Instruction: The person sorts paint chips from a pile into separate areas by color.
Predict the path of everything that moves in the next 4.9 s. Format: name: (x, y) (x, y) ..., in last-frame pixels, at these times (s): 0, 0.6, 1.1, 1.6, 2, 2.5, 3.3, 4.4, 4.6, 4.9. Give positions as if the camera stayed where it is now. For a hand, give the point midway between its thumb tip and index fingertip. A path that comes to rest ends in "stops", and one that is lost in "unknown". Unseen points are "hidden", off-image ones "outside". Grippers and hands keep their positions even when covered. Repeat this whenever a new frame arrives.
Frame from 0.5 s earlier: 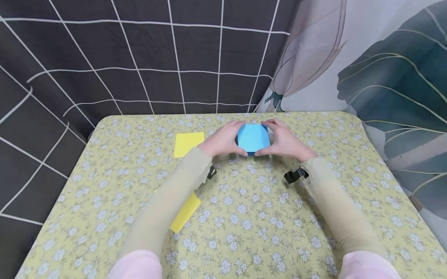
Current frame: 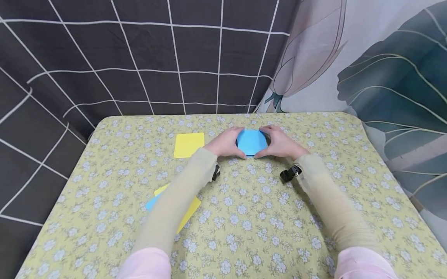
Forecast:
yellow square paint chip: (189, 212) (189, 212) (189, 212) (189, 212) (189, 212) (189, 212) (174, 207) (179, 202) (181, 201) (183, 201)
left hand: (249, 141) (249, 142) (244, 139) (234, 144) (221, 151) (203, 164) (180, 206) (182, 204) stops
right hand: (260, 142) (260, 141) (258, 141) (253, 143) (248, 146) (237, 156) (201, 181) (192, 196) (193, 198) (194, 200)

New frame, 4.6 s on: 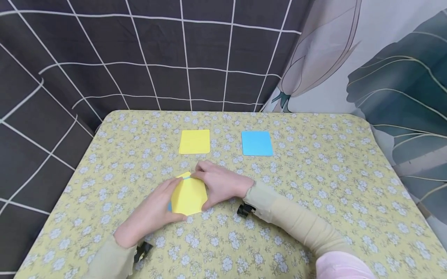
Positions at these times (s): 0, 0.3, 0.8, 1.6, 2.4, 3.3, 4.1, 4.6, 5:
yellow square paint chip: (188, 197) (190, 197) (193, 182) (194, 136) (195, 141) stops
blue square paint chip: (170, 206) (170, 206) (170, 206) (170, 206) (170, 206) (170, 206) (170, 206) (186, 196) (189, 196)
left hand: (187, 199) (187, 197) (190, 183) (190, 135) (192, 140) (186, 158) (180, 194) stops
right hand: (198, 195) (199, 197) (202, 182) (205, 134) (201, 139) (200, 152) (197, 189) (196, 192) (197, 195)

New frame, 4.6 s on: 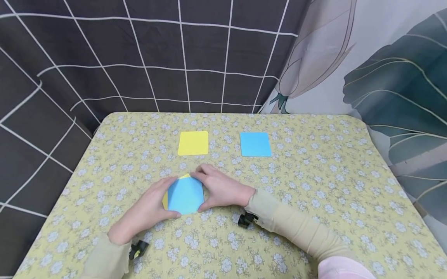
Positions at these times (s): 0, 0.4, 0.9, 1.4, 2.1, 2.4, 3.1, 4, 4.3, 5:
blue square paint chip: (185, 195) (187, 196) (194, 190) (210, 179) (238, 160) (249, 151) (257, 142) stops
left hand: (180, 196) (182, 196) (187, 193) (201, 181) (231, 161) (243, 151) (254, 142) (253, 142) (253, 142) (235, 142)
right hand: (195, 193) (196, 196) (203, 190) (219, 180) (246, 161) (257, 152) (265, 143) (261, 143) (261, 142) (256, 141)

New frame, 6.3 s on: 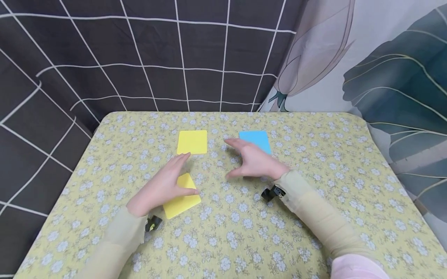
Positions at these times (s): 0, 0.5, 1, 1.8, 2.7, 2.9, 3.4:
yellow square paint chip: (180, 198) (180, 198) (179, 195) (185, 191) (192, 161) (191, 146) (192, 137)
left hand: (196, 172) (179, 190) (177, 197) (184, 189) (187, 163) (186, 148) (188, 137)
right hand: (227, 158) (209, 172) (193, 184) (197, 188) (203, 162) (204, 148) (204, 138)

